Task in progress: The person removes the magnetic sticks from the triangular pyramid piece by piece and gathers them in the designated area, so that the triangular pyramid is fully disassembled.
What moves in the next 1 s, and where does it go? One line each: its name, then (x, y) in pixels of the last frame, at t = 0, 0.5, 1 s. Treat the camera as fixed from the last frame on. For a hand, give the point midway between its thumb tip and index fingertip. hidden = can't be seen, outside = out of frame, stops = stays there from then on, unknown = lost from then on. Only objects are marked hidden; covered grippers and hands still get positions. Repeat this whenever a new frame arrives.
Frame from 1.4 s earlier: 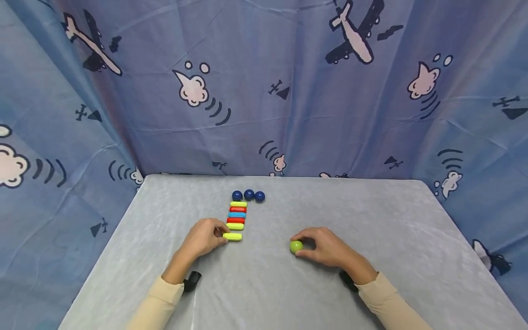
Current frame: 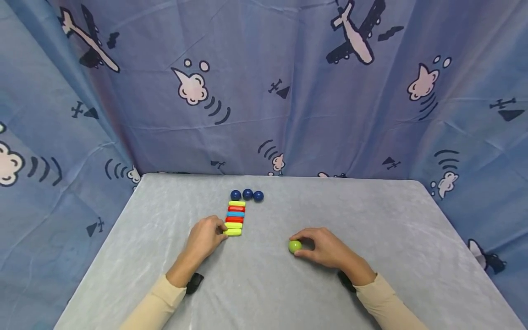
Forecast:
green ball: (295, 247) (294, 245) (277, 216)
right hand: (301, 247) (300, 244) (284, 218)

